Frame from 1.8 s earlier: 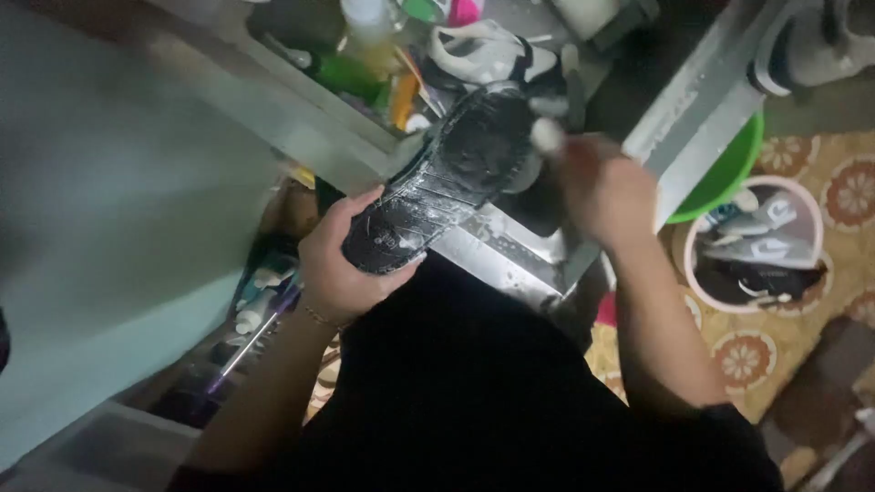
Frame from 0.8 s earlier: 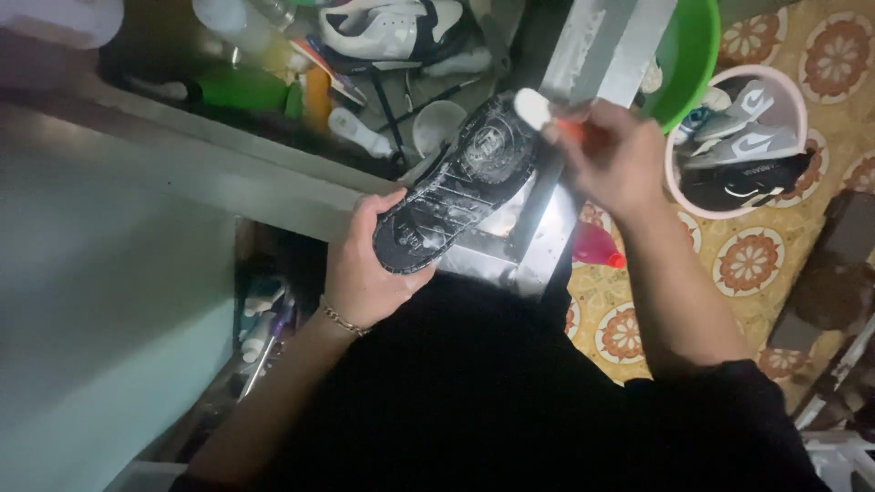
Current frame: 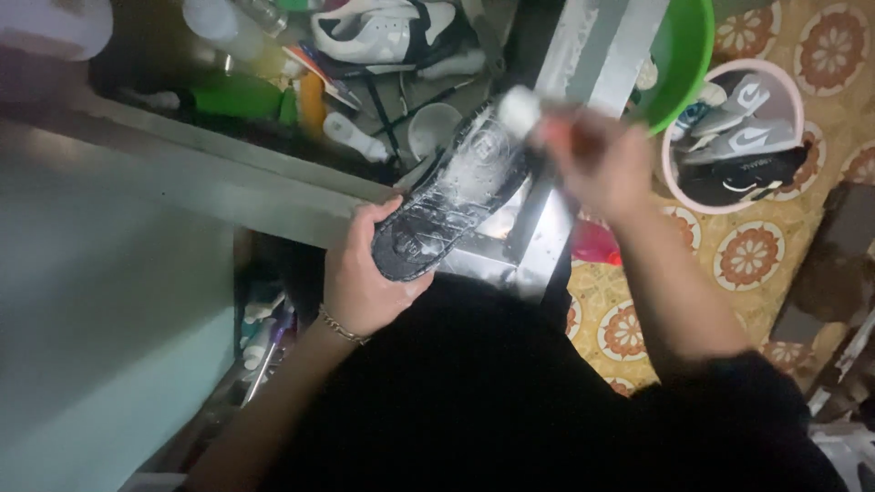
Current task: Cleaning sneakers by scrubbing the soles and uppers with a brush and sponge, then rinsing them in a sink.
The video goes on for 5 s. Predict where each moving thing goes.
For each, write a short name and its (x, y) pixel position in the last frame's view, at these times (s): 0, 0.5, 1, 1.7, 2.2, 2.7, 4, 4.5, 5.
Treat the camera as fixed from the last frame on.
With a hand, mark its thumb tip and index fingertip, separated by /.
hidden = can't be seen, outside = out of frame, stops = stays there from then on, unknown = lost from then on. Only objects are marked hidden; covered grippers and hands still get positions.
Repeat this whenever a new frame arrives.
black sneaker: (451, 191) (448, 192) (446, 198) (457, 192) (448, 193) (445, 184) (433, 194) (439, 188) (407, 223)
white brush with orange handle: (547, 130) (521, 145) (497, 159) (522, 102) (464, 187) (455, 213) (490, 175) (496, 226) (459, 263)
left hand: (432, 268)/(394, 206) (433, 274)/(395, 205) (435, 271)/(395, 208) (435, 269)/(398, 203) (438, 272)/(398, 215) (441, 259)/(394, 204) (434, 256)/(402, 197) (436, 260)/(402, 203) (411, 289)/(355, 235)
right hand: (536, 127)/(548, 133) (519, 143)/(512, 156) (484, 167)/(488, 164) (502, 108)/(509, 109) (465, 172)/(463, 199) (463, 240)/(445, 221) (476, 174)/(494, 186) (483, 219)/(491, 235) (441, 260)/(442, 265)

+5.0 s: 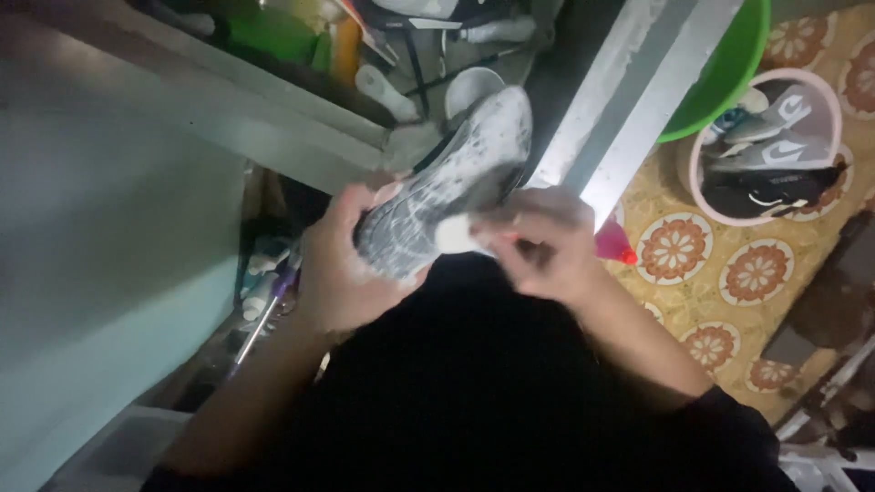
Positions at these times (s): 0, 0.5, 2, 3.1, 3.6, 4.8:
black sneaker: (444, 184) (374, 214) (386, 129) (421, 13) outside outside
white brush with orange handle: (489, 235) (464, 205) outside outside outside outside
left hand: (438, 254)/(390, 190) (383, 281)/(313, 229) (405, 220)/(295, 168) outside outside outside
right hand: (472, 229)/(472, 234) (453, 209)/(469, 221) outside outside outside outside

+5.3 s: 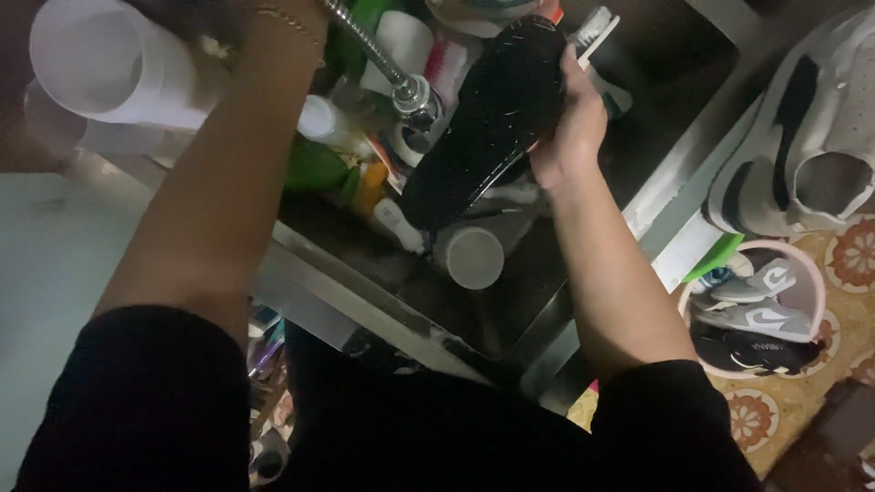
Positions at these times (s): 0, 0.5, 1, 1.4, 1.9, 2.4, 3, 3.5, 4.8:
black sneaker: (488, 126) (507, 151) (471, 221) (423, 283) (375, 382) (390, 399) (402, 355) (398, 368) (221, 289)
white brush with orange handle: (589, 44) (617, 68) (561, 114) (550, 163) (453, 317) (449, 342) (485, 314) (475, 324) (512, 200)
right hand: (569, 55)/(546, 58) (602, 83)/(567, 72) (533, 144)/(518, 139) (546, 212)/(545, 174) (445, 338)/(457, 311) (448, 361)/(459, 338) (454, 361)/(465, 340) (448, 350)/(483, 355) (391, 214)/(391, 188)

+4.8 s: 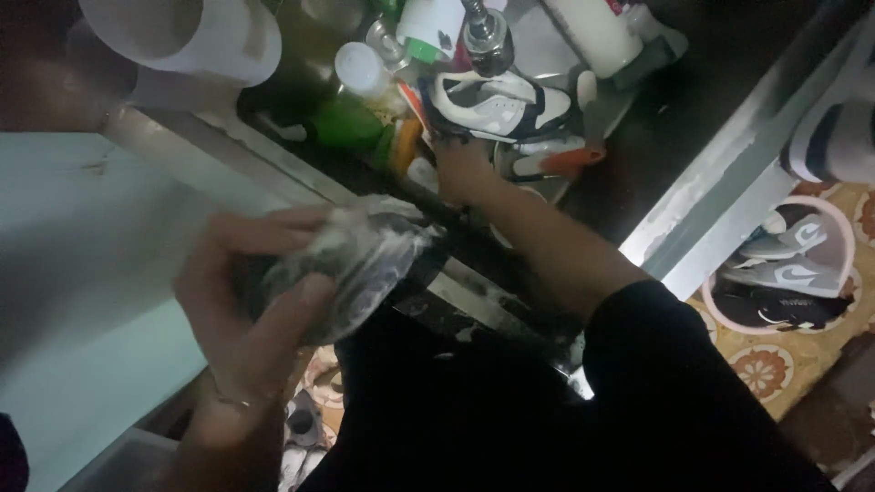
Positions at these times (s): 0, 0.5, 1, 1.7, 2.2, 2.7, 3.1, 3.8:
black sneaker: (349, 269) (309, 260) (344, 293) (387, 365) (405, 379) (384, 360) (390, 349) (398, 360)
yellow rectangular scrubber: (403, 145) (416, 160) (478, 263) (475, 357) (459, 347) (479, 309) (459, 319) (431, 266)
left hand: (323, 285)/(305, 248) (276, 246)/(265, 203) (307, 278)/(300, 300) (333, 392)/(302, 360) (369, 421)/(341, 389) (331, 397)/(317, 383) (331, 379)/(308, 354) (358, 378)/(346, 346)
right hand: (436, 181)/(435, 153) (423, 154)/(428, 167) (483, 255)/(469, 231) (471, 358)/(461, 309) (467, 353)/(473, 305) (488, 316)/(491, 260) (463, 320)/(463, 271) (447, 277)/(454, 241)

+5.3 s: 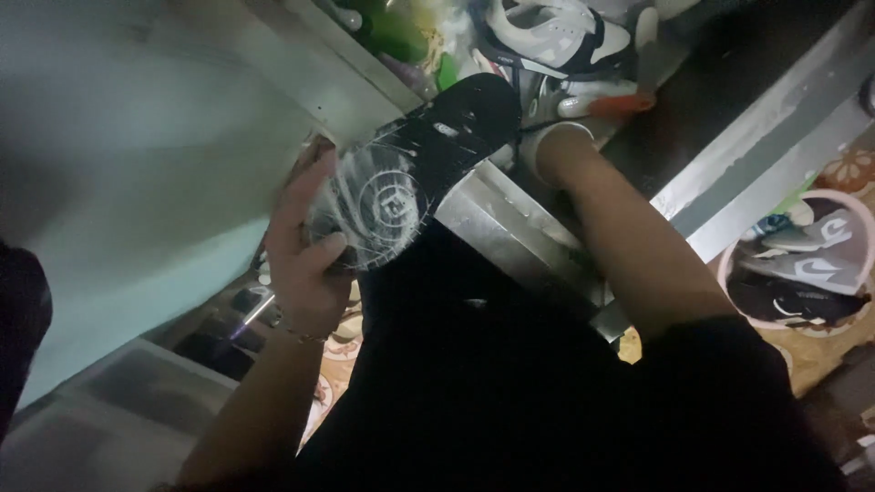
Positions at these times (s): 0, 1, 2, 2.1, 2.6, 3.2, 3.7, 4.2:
black sneaker: (410, 175) (478, 197) (482, 205) (482, 200) (482, 204) (484, 208) (486, 199) (492, 200)
yellow rectangular scrubber: hidden (556, 174) (552, 155) (501, 211) (547, 140) (515, 148) (556, 135) (490, 190)
left hand: (361, 239)/(343, 204) (460, 245)/(443, 210) (466, 259)/(430, 181) (461, 255)/(429, 182) (476, 253)/(436, 179) (463, 255)/(435, 182) (469, 259)/(434, 185) (473, 259)/(435, 186)
right hand: (547, 178)/(553, 159) (542, 188)/(553, 141) (548, 189)/(562, 148) (511, 221)/(518, 190) (537, 170)/(543, 137) (516, 178)/(510, 142) (528, 185)/(527, 158) (502, 194)/(504, 161)

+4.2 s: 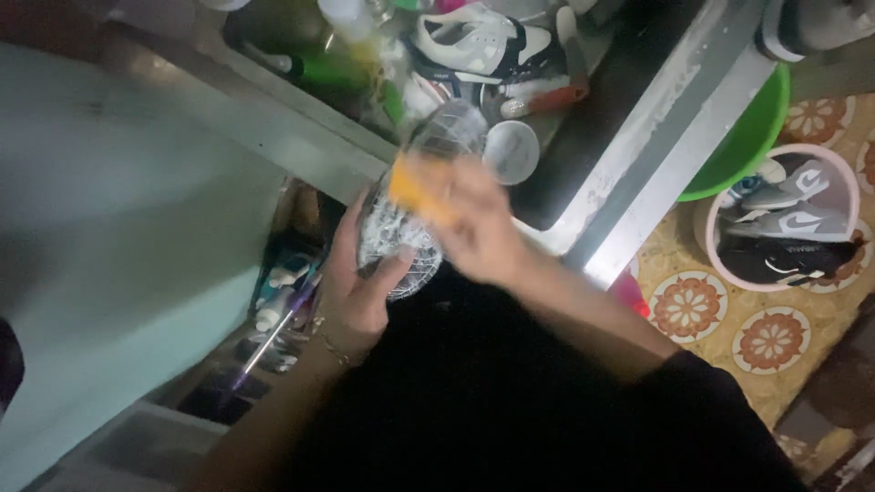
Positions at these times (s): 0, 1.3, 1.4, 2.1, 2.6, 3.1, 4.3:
black sneaker: (421, 198) (422, 201) (419, 198) (435, 194) (426, 203) (428, 209) (466, 107)
yellow rectangular scrubber: (420, 190) (478, 175) (476, 161) (408, 254) (459, 148) (467, 183) hidden
left hand: (412, 256)/(367, 195) (419, 265)/(379, 194) (422, 261)/(386, 189) (418, 266)/(378, 192) (423, 263)/(384, 192) (426, 277)/(391, 206) outside
right hand: (433, 192)/(425, 161) (462, 205)/(459, 173) (475, 195)/(466, 156) (427, 243)/(403, 217) (468, 178)/(450, 149) (469, 213)/(451, 183) (476, 167)/(483, 69)

